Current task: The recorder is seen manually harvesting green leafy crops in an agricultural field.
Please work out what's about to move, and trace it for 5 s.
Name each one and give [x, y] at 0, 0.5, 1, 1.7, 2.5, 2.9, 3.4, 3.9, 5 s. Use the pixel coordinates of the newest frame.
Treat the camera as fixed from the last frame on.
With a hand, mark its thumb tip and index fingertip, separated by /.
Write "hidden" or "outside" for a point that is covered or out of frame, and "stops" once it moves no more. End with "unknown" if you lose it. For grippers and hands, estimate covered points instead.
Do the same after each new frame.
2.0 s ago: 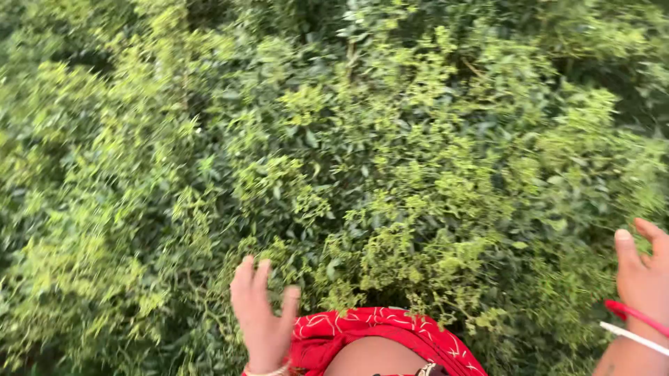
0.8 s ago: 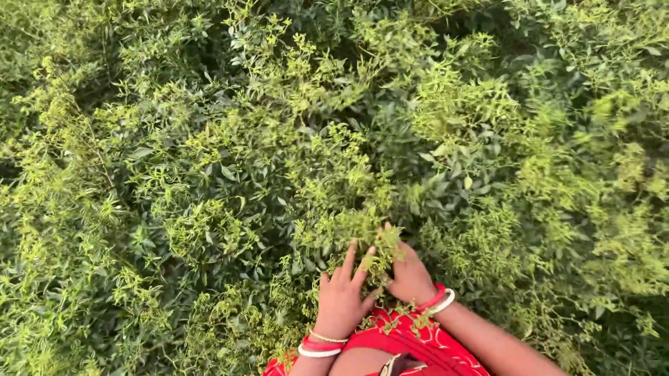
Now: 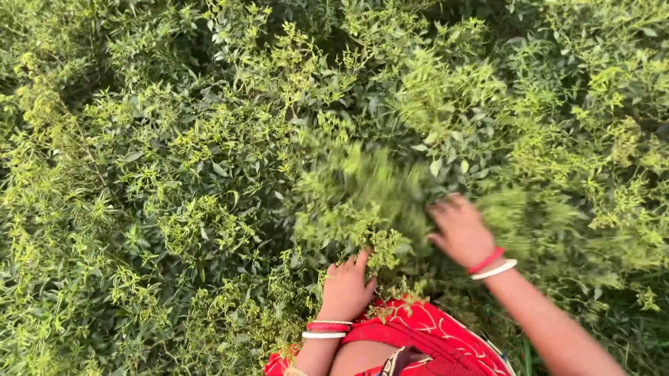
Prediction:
left hand: [375, 280]/[365, 250] [378, 278]/[369, 244] [384, 286]/[375, 249] [380, 299]/[366, 276] [381, 285]/[374, 246] [381, 287]/[373, 251] [380, 291]/[371, 252] [374, 301]/[362, 265] [374, 302]/[358, 265]
right hand: [429, 237]/[432, 207] [486, 275]/[490, 261] [501, 283]/[519, 267] [436, 218]/[435, 212] [535, 307]/[556, 295] [528, 299]/[547, 282] [607, 266]/[604, 239] [652, 298]/[662, 284] [404, 238]/[432, 214]

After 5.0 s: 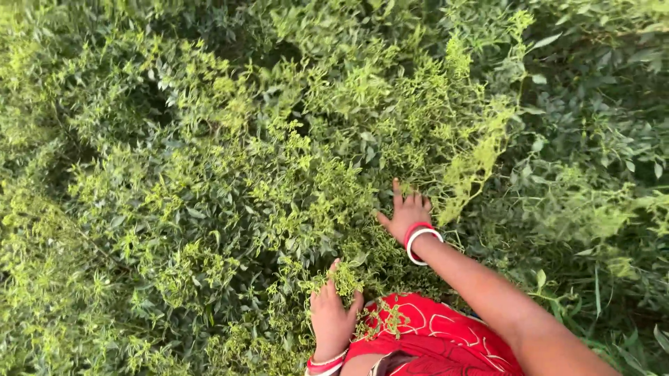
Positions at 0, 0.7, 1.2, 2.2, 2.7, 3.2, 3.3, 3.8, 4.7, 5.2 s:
left hand: [358, 291]/[331, 262] [350, 300]/[317, 279] [352, 313]/[319, 289] outside/[308, 339] outside/[251, 369] [327, 358]/[307, 318] [331, 354]/[314, 315] [340, 334]/[327, 301] stops
right hand: [376, 213]/[399, 178] [356, 210]/[375, 175] [365, 217]/[384, 177] [487, 211]/[492, 173] [396, 311]/[390, 275] [375, 307]/[369, 276] [395, 295]/[388, 266] [418, 269]/[410, 248] [399, 297]/[396, 265] [389, 322]/[385, 283]

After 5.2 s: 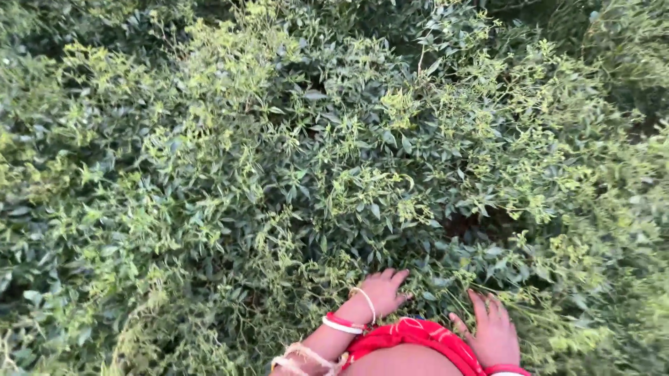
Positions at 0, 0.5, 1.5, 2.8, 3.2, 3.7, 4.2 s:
left hand: [409, 300]/[406, 273] [403, 302]/[404, 275] [412, 299]/[406, 270] [435, 321]/[445, 281] [446, 322]/[450, 264] [411, 335]/[420, 294] [410, 333]/[415, 306]
right hand: [454, 322]/[474, 292] [456, 318]/[472, 293] [452, 319]/[468, 294] [452, 287]/[461, 262] [445, 318]/[460, 292] [438, 327]/[452, 302] [423, 305]/[434, 275]

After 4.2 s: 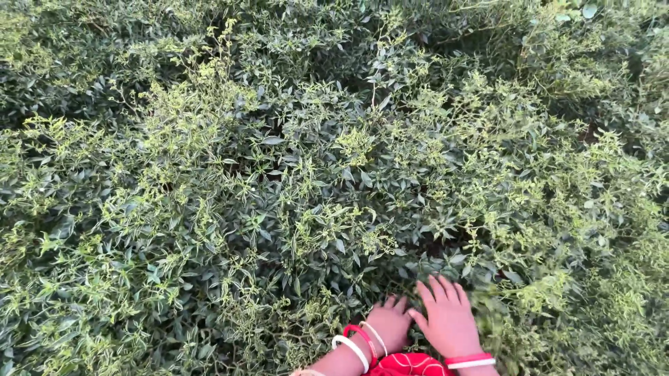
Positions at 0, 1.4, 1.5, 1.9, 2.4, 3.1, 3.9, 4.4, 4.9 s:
left hand: [407, 342]/[409, 314] [412, 316]/[412, 289] [421, 303]/[418, 277] [437, 318]/[436, 301] [409, 327]/[404, 285] [392, 298]/[382, 274] [402, 333]/[392, 304] [403, 324]/[394, 284] [408, 342]/[415, 302]
right hand: [412, 310]/[419, 279] [425, 315]/[433, 303] [425, 322]/[434, 305] [430, 342]/[435, 318] [409, 291]/[412, 271] [396, 322]/[392, 303] [547, 279]/[551, 270] [447, 284]/[464, 262] [426, 330]/[424, 313]

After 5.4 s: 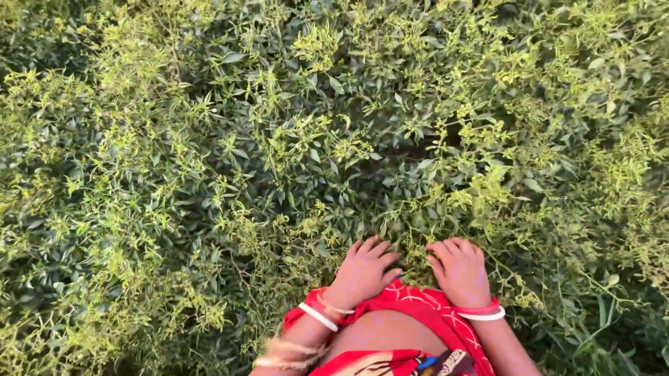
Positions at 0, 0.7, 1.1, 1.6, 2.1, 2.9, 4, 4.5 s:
white and orange bag with rope handles: hidden [274, 358] [271, 362] [271, 367] [267, 371] outside outside outside
left hand: [400, 273]/[401, 251] [288, 236]/[272, 205] [276, 240]/[253, 217] [300, 270]/[303, 264] [294, 280]/[292, 281] [209, 223]/[157, 202] [285, 284]/[286, 264] [287, 285]/[288, 268]
right hand: [431, 258]/[431, 246] [441, 263]/[448, 250] [474, 272]/[484, 261] [455, 196]/[467, 185] [377, 191]/[379, 171] [407, 246]/[404, 233] [250, 244]/[234, 198] [317, 256]/[294, 226]

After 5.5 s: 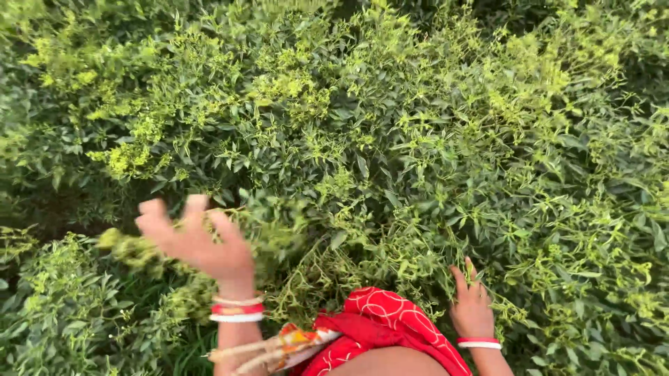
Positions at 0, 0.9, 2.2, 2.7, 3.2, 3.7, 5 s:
white and orange bag with rope handles: [300, 345] [289, 332] [303, 257] [290, 271] [296, 276] [296, 270] [297, 265]
left hand: [212, 208]/[198, 194] [371, 247]/[377, 217] [366, 139]/[361, 122] [354, 209]/[359, 201] [354, 214]/[359, 204] [343, 208]/[348, 189] [370, 205]/[364, 196]
right hand: [458, 300]/[455, 266] [455, 302]/[448, 266] [504, 325]/[515, 310] [514, 259]/[524, 242] [410, 154]/[426, 130] [354, 222]/[369, 198] [377, 240]/[376, 209]

